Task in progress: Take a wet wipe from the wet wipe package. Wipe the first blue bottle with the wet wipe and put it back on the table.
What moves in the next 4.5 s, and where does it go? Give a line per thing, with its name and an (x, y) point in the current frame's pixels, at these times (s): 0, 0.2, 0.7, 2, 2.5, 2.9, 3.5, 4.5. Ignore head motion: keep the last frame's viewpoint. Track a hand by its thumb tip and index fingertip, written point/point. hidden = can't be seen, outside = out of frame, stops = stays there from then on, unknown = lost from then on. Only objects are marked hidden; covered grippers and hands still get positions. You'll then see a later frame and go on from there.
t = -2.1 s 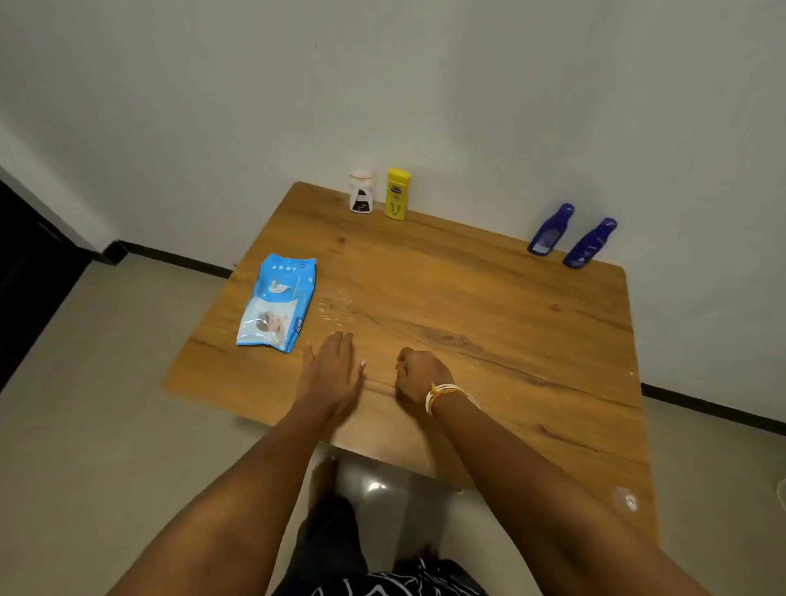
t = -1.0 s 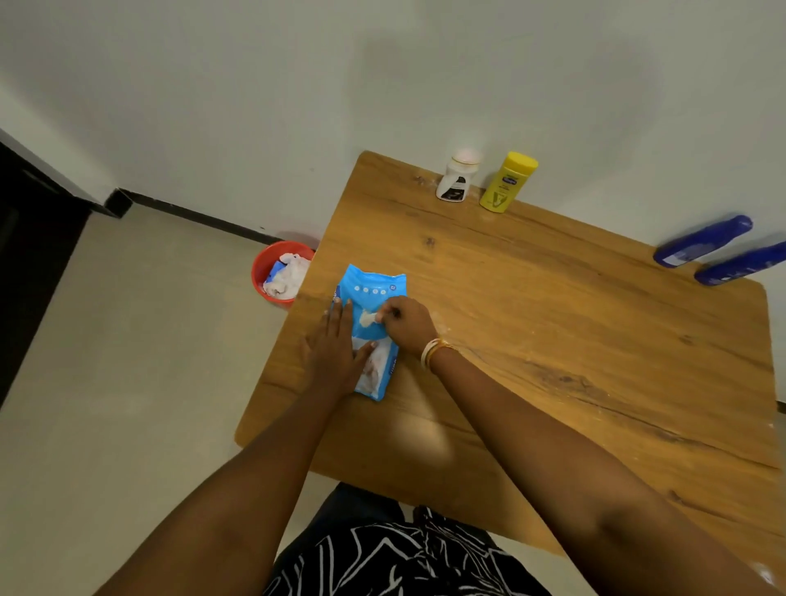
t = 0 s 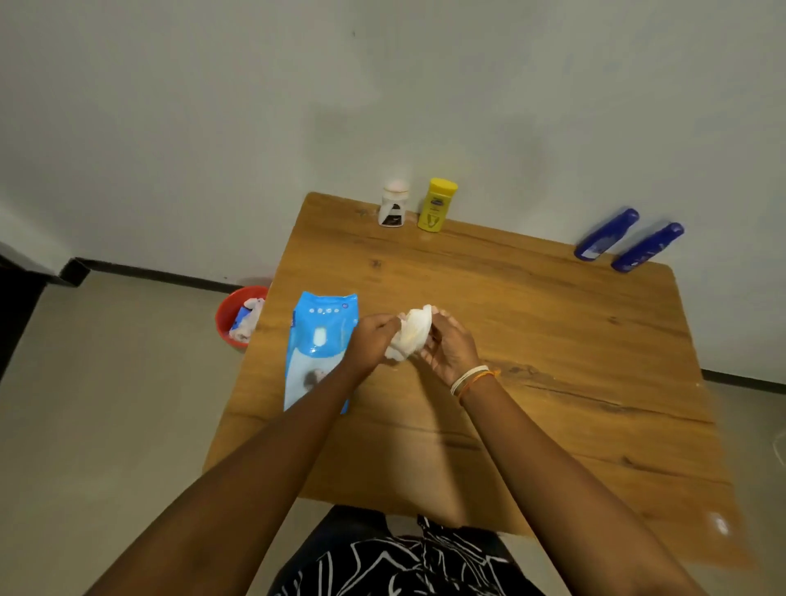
white wet wipe: (411, 333) (487, 354) (696, 395) (699, 320) (717, 302) (754, 308) outside outside
blue lotion bottle: (647, 248) (647, 248) (647, 248) (647, 248) (647, 248) (651, 243) (718, 265) (745, 342)
left hand: (398, 323)/(404, 332) (469, 333)/(471, 339) (639, 343)/(638, 349) (635, 294)/(634, 306) (649, 258)/(633, 250) (653, 256)/(639, 242) (734, 261)/(709, 260) (751, 323)/(751, 330)
right hand: (427, 312)/(424, 313) (493, 323)/(494, 323) (667, 352)/(655, 353) (690, 316)/(660, 320) (685, 308)/(673, 303) unknown

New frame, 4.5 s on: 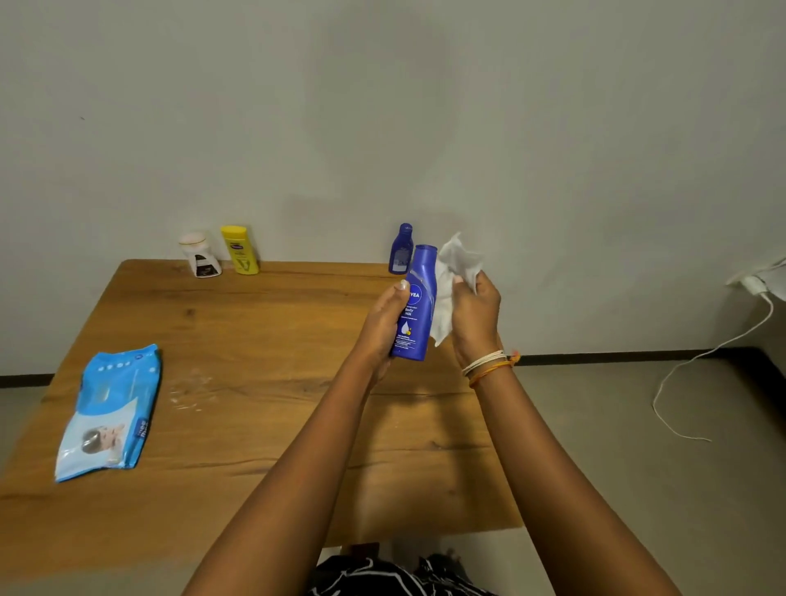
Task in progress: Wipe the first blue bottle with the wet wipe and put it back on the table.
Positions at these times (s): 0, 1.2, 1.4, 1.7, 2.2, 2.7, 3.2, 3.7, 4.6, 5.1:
white wet wipe: (452, 278) (391, 271) (409, 311) (453, 269) (404, 327) (398, 275) (436, 278) (409, 341) (396, 347) (396, 277)
blue lotion bottle: (416, 304) (396, 293) (398, 273) (401, 288) (402, 288) (402, 293) (405, 298) (395, 289) (390, 296) (389, 295)
left hand: (410, 287)/(422, 294) (378, 269)/(404, 276) (384, 264)/(399, 262) (376, 270)/(400, 267) (360, 268)/(399, 271) (366, 270)/(411, 278) (392, 282)/(411, 294) (381, 282)/(391, 275) (377, 277)/(407, 280) (380, 272)/(403, 278)
right hand: (454, 271)/(446, 263) (407, 299)/(394, 261) (409, 345)/(387, 314) (471, 283)/(456, 253) (407, 359)/(385, 330) (409, 307)/(387, 273) (459, 289)/(436, 267) (428, 358)/(409, 331) (420, 358)/(395, 329) (398, 313)/(391, 268)

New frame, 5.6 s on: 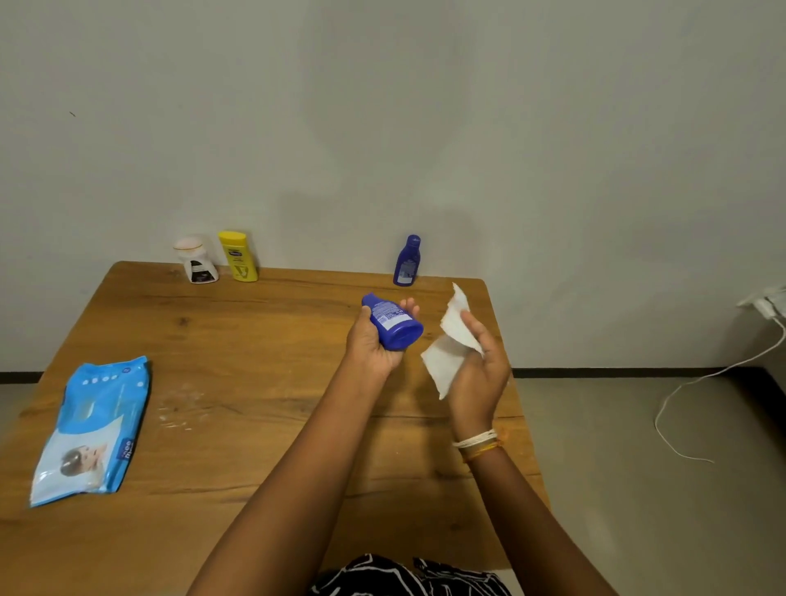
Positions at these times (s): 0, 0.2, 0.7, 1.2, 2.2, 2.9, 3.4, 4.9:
white wet wipe: (452, 342) (405, 323) (459, 331) (411, 356) (452, 321) (451, 354) (464, 297) (468, 310)
blue lotion bottle: (393, 322) (384, 316) (403, 322) (391, 328) (407, 322) (410, 316) (435, 312) (438, 318)
left hand: (370, 299)/(399, 303) (390, 306)/(419, 308) (382, 310)/(395, 312) (383, 309)/(408, 314) (403, 304)/(414, 306) (433, 311)/(421, 291) (453, 312)/(426, 273) (445, 309)/(454, 307)
right hand: (466, 349)/(463, 314) (414, 360)/(417, 308) (477, 356)/(474, 317) (431, 390)/(416, 351) (475, 309)/(454, 288) (468, 348)/(467, 328) (465, 279)/(467, 271) (474, 284)/(476, 281)

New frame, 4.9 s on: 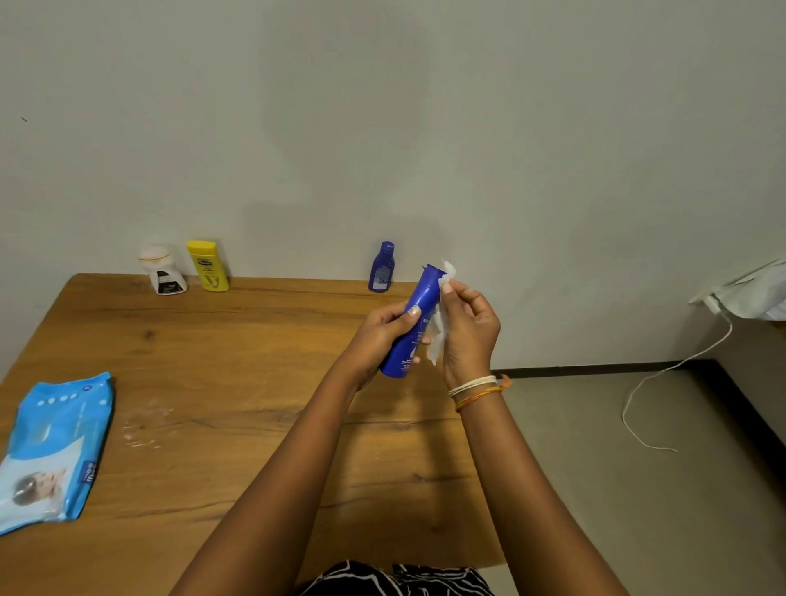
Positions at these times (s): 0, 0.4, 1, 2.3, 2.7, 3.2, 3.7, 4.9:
white wet wipe: (441, 313) (433, 314) (424, 306) (402, 317) (397, 325) (452, 307) (413, 295) (461, 314)
blue lotion bottle: (413, 322) (407, 326) (391, 309) (398, 313) (391, 312) (403, 328) (408, 344) (424, 347)
left hand: (419, 313)/(427, 310) (397, 302)/(416, 314) (379, 288)/(393, 296) (390, 298)/(398, 289) (380, 296)/(389, 292) (412, 336)/(408, 304) (418, 340)/(421, 322) (427, 342)/(435, 321)
right hand: (446, 288)/(448, 284) (442, 284)/(437, 285) (428, 298)/(427, 286) (404, 337)/(397, 329) (399, 354)/(390, 343) (473, 267)/(474, 259) (427, 328)/(420, 293) (462, 295)/(459, 293)

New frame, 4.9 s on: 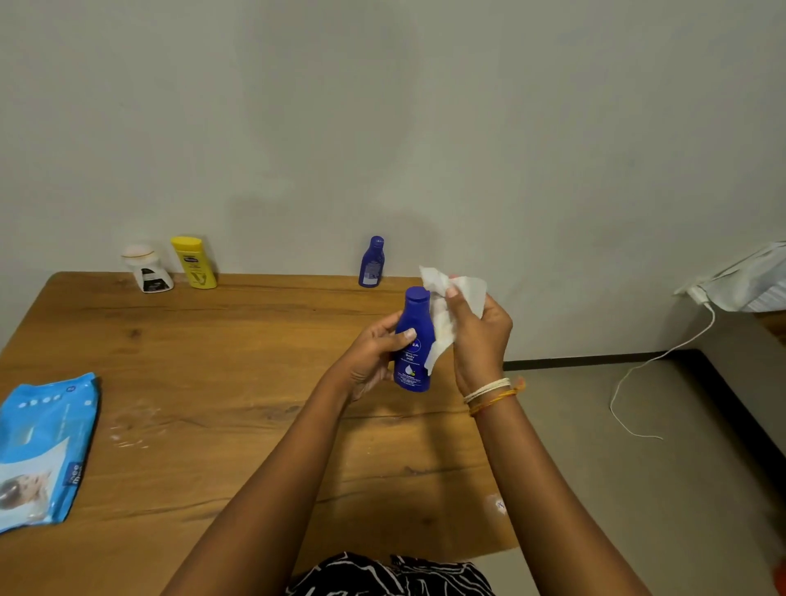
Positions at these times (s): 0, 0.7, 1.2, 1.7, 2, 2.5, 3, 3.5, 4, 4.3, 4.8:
white wet wipe: (451, 307) (412, 283) (414, 312) (398, 388) (381, 312) (407, 366) (373, 366) (377, 344) (425, 322) (387, 312) (371, 358)
blue lotion bottle: (414, 340) (396, 338) (384, 329) (373, 330) (375, 330) (362, 317) (358, 322) (359, 324) (370, 331) (381, 326) (367, 322)
left hand: (417, 336)/(425, 315) (402, 309)/(412, 313) (372, 296)/(395, 310) (356, 297)/(392, 308) (366, 301)/(392, 306) (321, 286)/(373, 296) (333, 307)/(363, 306) (340, 309)/(370, 305) (387, 302)/(369, 294) (369, 297)/(381, 289) (359, 293)/(365, 281)
right hand: (451, 288)/(448, 287) (413, 305)/(416, 280) (424, 308)/(425, 281) (405, 377)/(388, 354) (393, 349)/(368, 309) (429, 348)/(426, 328) (383, 377)/(373, 341) (385, 391)/(366, 342) (476, 295)/(441, 283) (401, 287)/(389, 276) (380, 375)/(372, 359)

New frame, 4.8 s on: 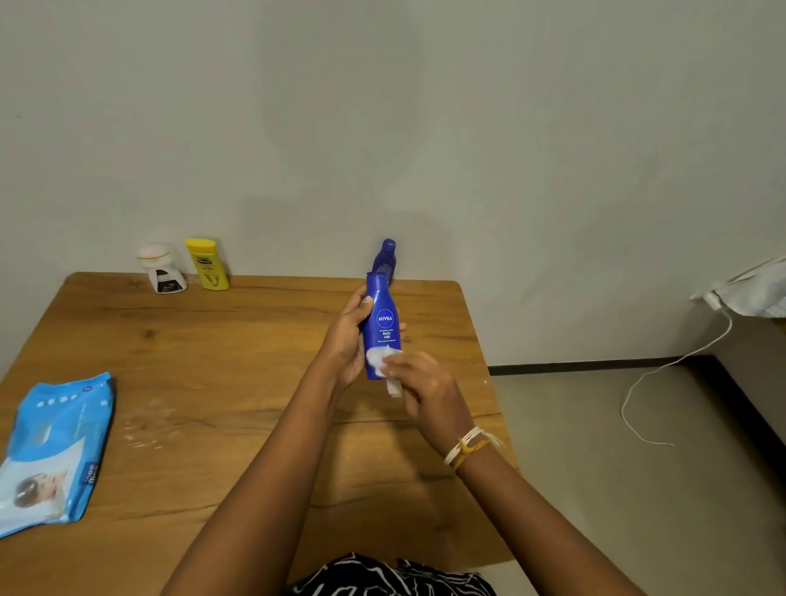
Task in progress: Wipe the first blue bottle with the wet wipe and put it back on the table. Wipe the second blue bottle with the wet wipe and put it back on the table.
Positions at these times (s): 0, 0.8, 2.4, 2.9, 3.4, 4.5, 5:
white wet wipe: (384, 364) (423, 349) (424, 296) (414, 303) (408, 316) (406, 372) (420, 335)
blue lotion bottle: (381, 327) (393, 312) (417, 270) stops
blue lotion bottle: (384, 261) (384, 261) (384, 261) (386, 261) (383, 262) (356, 346) (374, 286)
left hand: (372, 298)/(379, 286) (389, 294)/(394, 294) (406, 275)/(396, 271) (384, 271)/(374, 267) (395, 270)/(373, 263) (373, 350)/(359, 344) (362, 281)/(383, 289)
right hand: (394, 381)/(385, 365) (428, 330)/(422, 326) (417, 285)/(425, 274) (416, 285)/(407, 294) (415, 301)/(406, 306) (416, 384)/(399, 358) (423, 321)/(417, 307)

